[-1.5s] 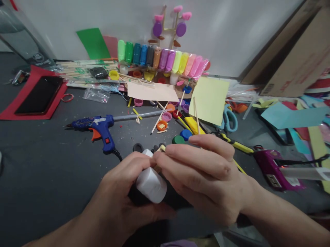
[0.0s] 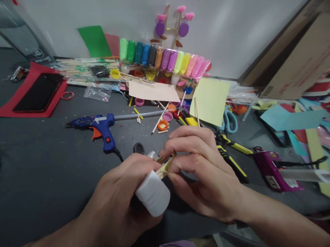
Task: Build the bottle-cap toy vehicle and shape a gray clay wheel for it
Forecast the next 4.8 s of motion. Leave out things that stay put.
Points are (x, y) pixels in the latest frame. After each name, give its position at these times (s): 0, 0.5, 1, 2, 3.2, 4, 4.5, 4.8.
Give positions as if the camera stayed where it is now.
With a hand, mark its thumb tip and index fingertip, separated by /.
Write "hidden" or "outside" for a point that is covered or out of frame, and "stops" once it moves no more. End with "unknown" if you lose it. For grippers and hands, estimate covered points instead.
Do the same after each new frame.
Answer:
bottle-cap and stick toy vehicle: (157, 178) (155, 174) (153, 170) (155, 170) (155, 173) (145, 159) (145, 158) (157, 161)
left hand: (156, 185)/(165, 176) (147, 184)/(162, 168) (145, 182)/(159, 167) (148, 179)/(159, 168) (153, 179)/(159, 168) (149, 165)/(145, 150) (135, 160)/(142, 144) (155, 174)/(157, 161)
right hand: (168, 169)/(169, 173) (169, 168)/(166, 164) (174, 167)/(159, 156) unknown

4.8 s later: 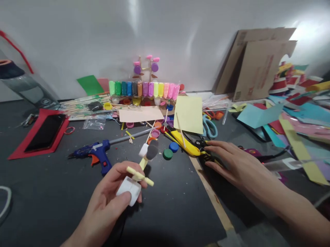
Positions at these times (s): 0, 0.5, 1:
bottle-cap and stick toy vehicle: (138, 174) (136, 181) (149, 188)
left hand: (136, 183)/(140, 174) (135, 191)/(133, 191) (145, 202)/(138, 189)
right hand: (207, 160)/(204, 151) (194, 164)/(189, 162) (221, 162)/(221, 159)

